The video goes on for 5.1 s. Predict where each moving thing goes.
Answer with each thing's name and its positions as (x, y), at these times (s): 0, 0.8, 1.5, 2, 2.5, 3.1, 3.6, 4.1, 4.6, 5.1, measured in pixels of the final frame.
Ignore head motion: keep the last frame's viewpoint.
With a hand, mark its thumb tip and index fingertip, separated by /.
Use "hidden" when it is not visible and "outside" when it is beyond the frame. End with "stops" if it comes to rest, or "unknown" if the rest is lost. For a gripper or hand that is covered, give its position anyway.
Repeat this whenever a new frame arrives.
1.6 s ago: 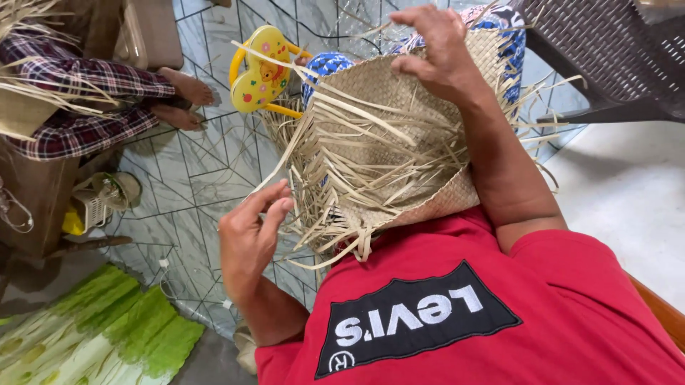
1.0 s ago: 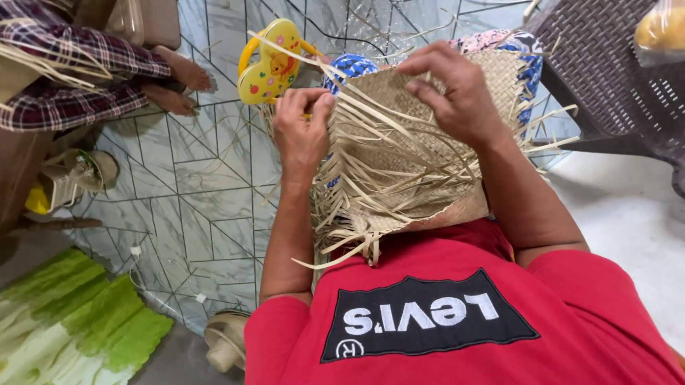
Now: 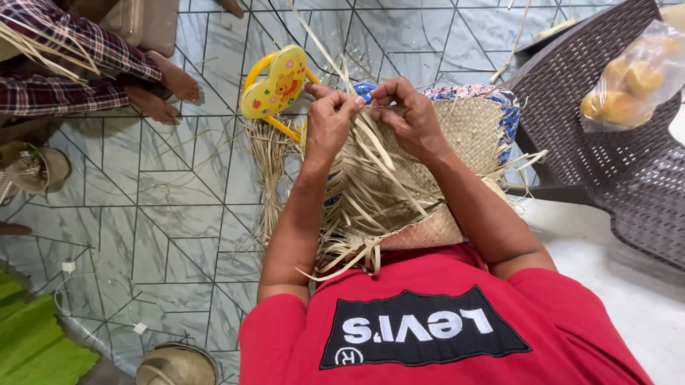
left hand: (362, 100)/(355, 114) (362, 102)/(358, 114) (366, 63)/(366, 77) (358, 70)/(352, 86) (359, 79)/(363, 71) (377, 60)/(364, 72) (362, 68)/(362, 78) (385, 82)/(378, 83) (361, 83)/(358, 91) (357, 92)/(359, 95)
right hand: (373, 113)/(372, 98) (370, 109)/(377, 103) (376, 95)/(374, 93) (381, 92)/(382, 95) (383, 93)/(380, 93) (383, 93)/(377, 96) (381, 95)/(380, 99) (384, 81)/(383, 94) (386, 92)/(378, 90) (387, 93)/(378, 89)

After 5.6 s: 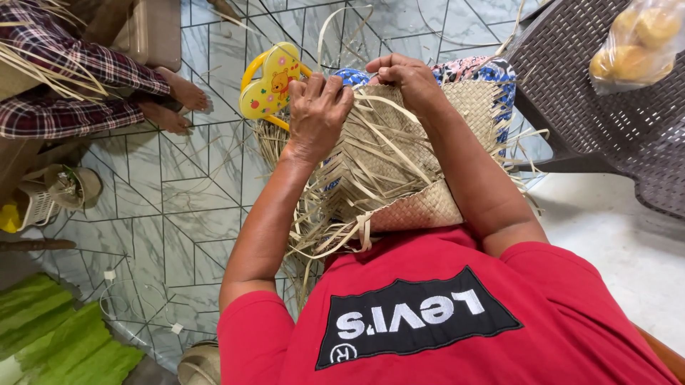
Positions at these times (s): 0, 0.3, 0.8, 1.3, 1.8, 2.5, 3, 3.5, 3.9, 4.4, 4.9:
left hand: (344, 92)/(345, 90) (341, 93)/(343, 89) (343, 93)/(344, 88) (336, 84)/(342, 78) (358, 71)/(346, 76) (356, 76)/(345, 81) (355, 87)/(345, 88) (344, 76)/(341, 71) (354, 78)/(349, 81) (370, 82)/(364, 81) (347, 103)/(349, 97)
right hand: (385, 74)/(370, 70) (386, 84)/(374, 69) (383, 78)/(382, 70) (368, 87)/(366, 83) (361, 88)/(361, 89) (360, 87)/(364, 86) (364, 87)/(363, 90) (365, 92)/(362, 91) (371, 91)/(363, 90) (364, 95)/(364, 98) (369, 94)/(363, 95)

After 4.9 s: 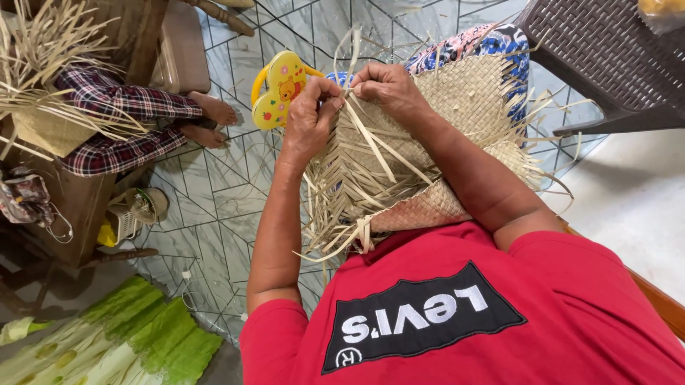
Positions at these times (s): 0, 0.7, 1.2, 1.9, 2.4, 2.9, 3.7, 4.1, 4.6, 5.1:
left hand: (336, 104)/(336, 98) (282, 126)/(294, 142) (343, 100)/(338, 98) (352, 83)/(349, 83) (347, 101)/(349, 85) (346, 106)/(347, 95) (336, 108)/(335, 110) (336, 105)/(335, 103) (339, 102)/(335, 112) (336, 102)/(336, 100)
right hand: (359, 90)/(354, 92) (360, 83)/(364, 88) (356, 89)/(357, 90) (356, 81)/(360, 86) (357, 84)/(358, 88) (358, 90)/(359, 92) (359, 82)/(352, 92) (350, 86)/(352, 93) (346, 91)/(349, 96) (344, 112)/(359, 114)

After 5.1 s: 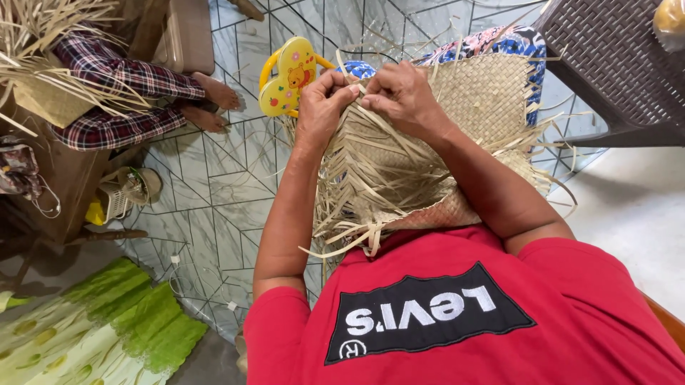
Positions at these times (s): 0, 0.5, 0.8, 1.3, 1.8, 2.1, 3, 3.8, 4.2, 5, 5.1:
left hand: (354, 91)/(353, 89) (351, 88)/(353, 86) (349, 88)/(353, 84) (351, 86)/(354, 88) (353, 77)/(358, 85) (358, 83)/(359, 86) (361, 84)/(360, 85) (344, 85)/(345, 95) (348, 100)/(346, 90) stops
right hand: (360, 103)/(375, 106) (358, 98)/(368, 99) (369, 102)/(374, 108) (356, 68)/(363, 72) (375, 80)/(383, 93) (369, 93)/(379, 88) (340, 75)/(354, 80) (339, 5)/(348, 20) (360, 79)/(366, 79) (354, 99)/(382, 93) (363, 97)/(380, 89)

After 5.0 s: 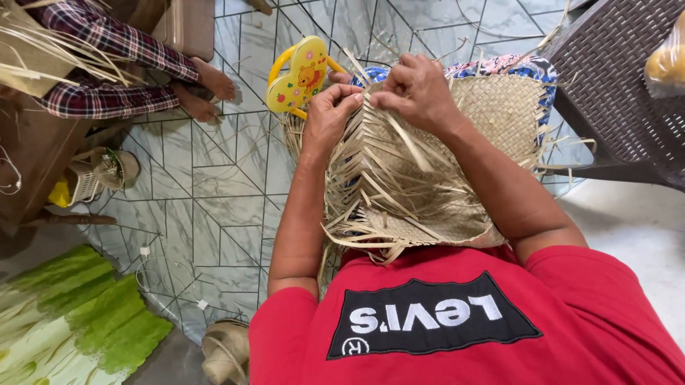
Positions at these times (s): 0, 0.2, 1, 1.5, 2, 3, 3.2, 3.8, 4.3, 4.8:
left hand: (358, 99)/(362, 97) (358, 102)/(361, 97) (361, 86)/(359, 94) (363, 85)/(359, 93) (366, 86)/(365, 90) (370, 83)/(372, 83) (370, 82)/(373, 81) (367, 75)/(365, 81) (366, 81)/(364, 78) (351, 81)/(355, 60)
right hand: (366, 101)/(393, 100) (373, 102)/(391, 96) (377, 88)/(382, 92) (517, 51)/(524, 40) (414, 73)/(411, 74) (385, 90)/(394, 91) (390, 67)/(391, 67) (421, 80)/(412, 85) (369, 78)/(374, 76) (369, 79)/(373, 86)

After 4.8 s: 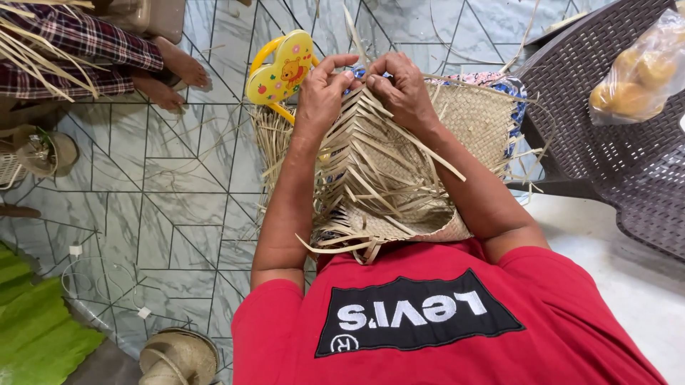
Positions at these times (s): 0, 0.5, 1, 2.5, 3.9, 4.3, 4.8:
partly woven straw bag with loose strips: (402, 164) (402, 164) (416, 157) (410, 165) (413, 125) stops
left hand: (348, 78)/(354, 57) (354, 74)/(329, 35) (300, 56)/(285, 29) (354, 26)/outside (357, 175)/(346, 170) (339, 168)/(310, 161) (327, 161)/(309, 156)
right hand: (369, 78)/(371, 85) (373, 79)/(376, 84) (376, 80)/(378, 92) (370, 83)/(381, 96) unknown

